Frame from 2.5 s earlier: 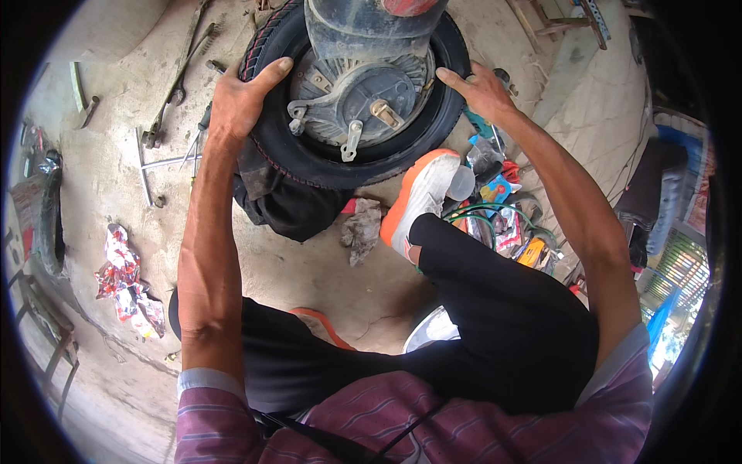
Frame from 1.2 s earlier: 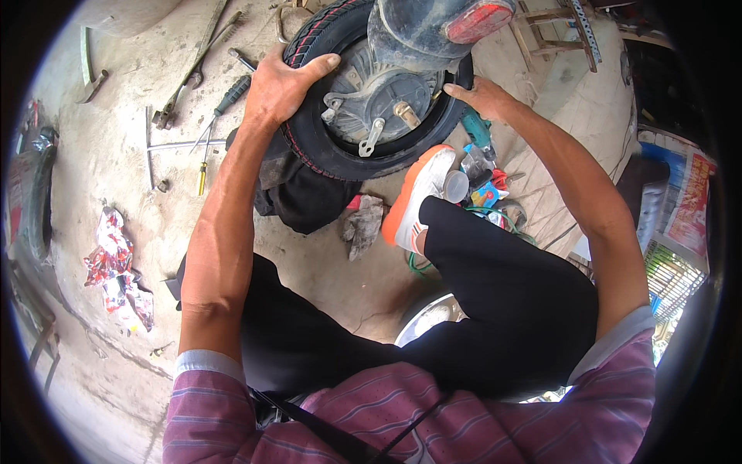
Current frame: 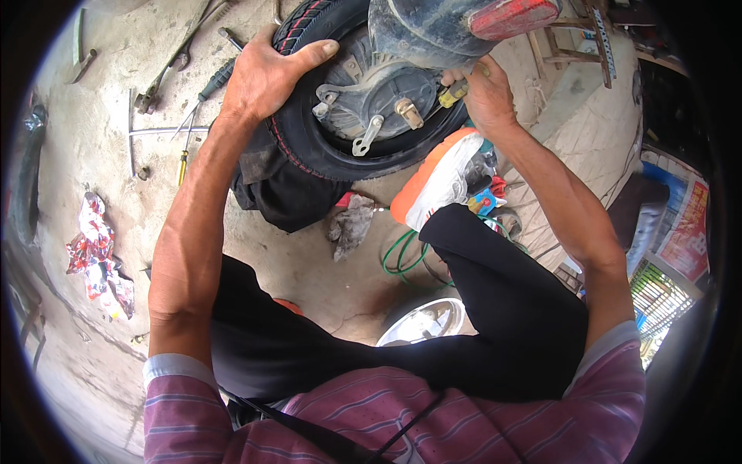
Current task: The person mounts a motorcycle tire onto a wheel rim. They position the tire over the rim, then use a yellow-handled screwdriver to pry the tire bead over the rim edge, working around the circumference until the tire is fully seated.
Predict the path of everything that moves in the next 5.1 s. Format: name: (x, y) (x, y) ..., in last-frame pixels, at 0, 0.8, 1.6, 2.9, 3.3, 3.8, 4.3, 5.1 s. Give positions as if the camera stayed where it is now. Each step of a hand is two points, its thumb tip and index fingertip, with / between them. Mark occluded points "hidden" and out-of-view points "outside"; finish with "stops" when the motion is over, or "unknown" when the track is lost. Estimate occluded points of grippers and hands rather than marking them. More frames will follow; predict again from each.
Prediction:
large yellow-handled screwdriver: (450, 96) (442, 96) (443, 98) (452, 122) (457, 137) (452, 150) (446, 154) (431, 167)
left hand: (331, 50)/(281, 32) (329, 51)/(272, 32) (333, 53)/(280, 37) (337, 58)/(275, 39) (332, 53)/(285, 39) (331, 50)/(290, 39) (334, 51)/(293, 37) (331, 43)/(297, 28)
right hand: (459, 56)/(450, 61) (437, 70)/(437, 55) (438, 74)/(440, 72) (466, 103)/(458, 109) (471, 138)/(469, 137) (462, 160)/(461, 151) (451, 165)/(456, 159) (429, 181)/(436, 173)

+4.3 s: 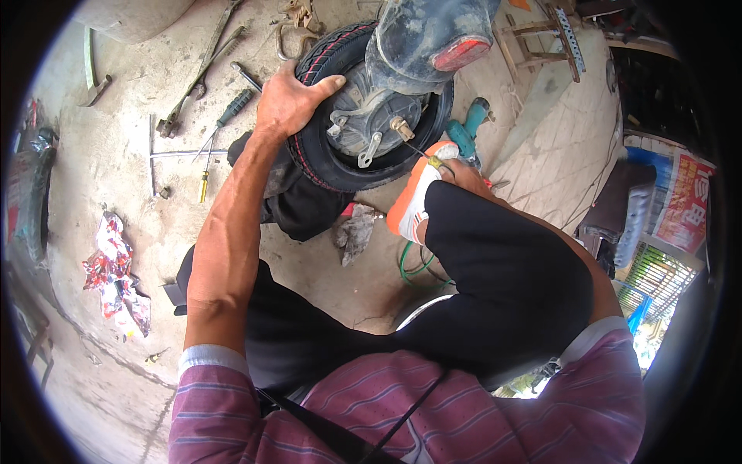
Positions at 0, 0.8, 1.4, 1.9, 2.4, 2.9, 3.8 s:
large yellow-handled screwdriver: (434, 161) (421, 175) (412, 180) (399, 187) (390, 183) (390, 182) (419, 168)
left hand: (336, 82)/(299, 69) (333, 75)/(301, 62) (347, 68)/(318, 47) (346, 69)/(319, 47) (342, 67)/(313, 54) (356, 71)/(321, 46) (344, 73)/(316, 52)
right hand: (439, 170)/(442, 165) (421, 186)/(427, 179) (406, 202)/(417, 196) (380, 203)/(398, 198) (369, 196)/(385, 195) (366, 198)/(381, 197) (414, 179)/(422, 190)

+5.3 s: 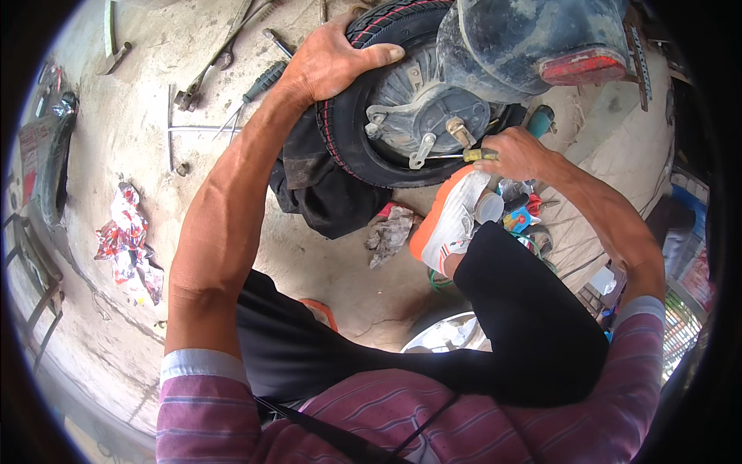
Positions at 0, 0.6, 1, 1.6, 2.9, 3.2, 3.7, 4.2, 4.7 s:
large yellow-handled screwdriver: (471, 154) (468, 151) (468, 152) (461, 157) (394, 207) (389, 201) (392, 196) (393, 196) (400, 194)
left hand: (399, 56)/(364, 20) (398, 57)/(359, 29) (402, 49)/(376, 18) (398, 54)/(360, 32) (390, 56)/(357, 36) (397, 54)/(365, 28) (392, 48)/(357, 23) (368, 100)/(334, 67) (370, 91)/(342, 65)
right hand: (479, 166)/(493, 154) (469, 160)/(483, 146) (477, 162)/(481, 143) (472, 161)/(483, 149) (379, 209)/(387, 208) (368, 202)/(376, 204) (369, 200)/(373, 204) (370, 199)/(379, 201) (377, 202)/(384, 202)

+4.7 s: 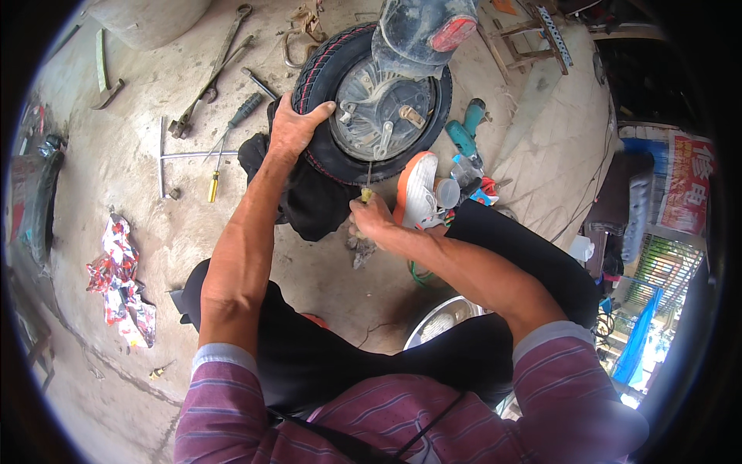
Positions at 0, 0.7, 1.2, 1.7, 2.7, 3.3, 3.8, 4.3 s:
large yellow-handled screwdriver: (368, 194) (430, 229) (476, 70) (452, 67) (448, 128) stops
left hand: (332, 105)/(306, 92) (328, 109)/(295, 94) (321, 111)/(300, 103) (298, 116)/(285, 104) (300, 83)/(283, 81) (411, 169)/(399, 155) (421, 184)/(416, 151) (320, 95)/(288, 90)
right hand: (349, 204)/(355, 204) (436, 252)/(441, 251) (470, 61)/(462, 66) (440, 64)/(432, 76) (441, 127)/(429, 125) stops

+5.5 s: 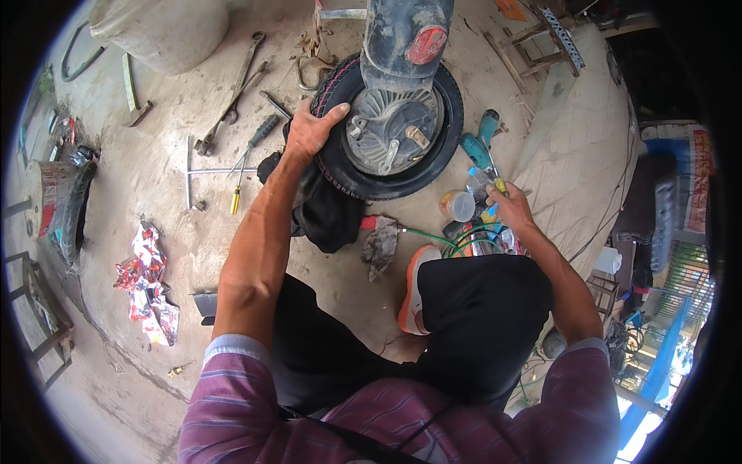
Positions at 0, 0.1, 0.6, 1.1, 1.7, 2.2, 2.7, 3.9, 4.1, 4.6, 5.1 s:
large yellow-handled screwdriver: (500, 183) (502, 197) (451, 189) (400, 167) (369, 182) (324, 185) (336, 185) (435, 112) (434, 109) (418, 111) (424, 105)
left hand: (344, 107)/(322, 101) (345, 109)/(321, 102) (344, 107)/(323, 99) (340, 114)/(317, 105) (342, 118)/(315, 108) (348, 120)/(316, 107) (345, 149)/(328, 128) (345, 146)/(328, 126) stops
right hand: (489, 188)/(489, 195) (493, 203)/(494, 208) (452, 204)/(455, 190) (406, 176)/(408, 172) (367, 196)/(373, 201) (297, 199)/(299, 222) (316, 204)/(325, 220) (429, 115)/(440, 113) (429, 116)/(442, 114) (411, 116)/(421, 121) (430, 107)/(427, 100)

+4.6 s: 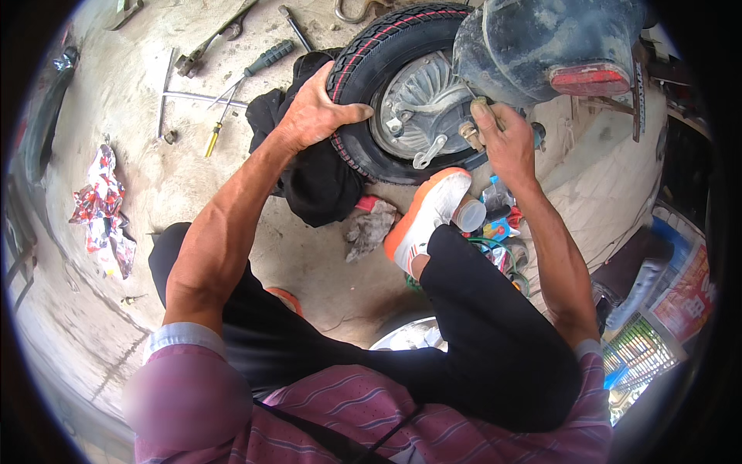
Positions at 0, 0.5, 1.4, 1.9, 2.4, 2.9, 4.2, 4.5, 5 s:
large yellow-handled screwdriver: (480, 106) (499, 111) (523, 117) (535, 120) (484, 113) (478, 90) hidden (540, 52) (519, 30)
left hand: (367, 113)/(363, 70) (370, 112)/(362, 73) (374, 110)/(353, 66) (366, 112)/(350, 68) (345, 109)/(332, 72) (337, 105)/(329, 72) (357, 110)/(344, 70) (349, 107)/(336, 70) (353, 112)/(337, 72)
right hand: (472, 109)/(477, 116) (508, 119)/(503, 104) (613, 43)/(566, 27) (559, 125)/(524, 101) (489, 124)/(470, 143) (474, 107)/(480, 108) (579, 62)/(558, 47) (588, 21)/(556, 24) outside

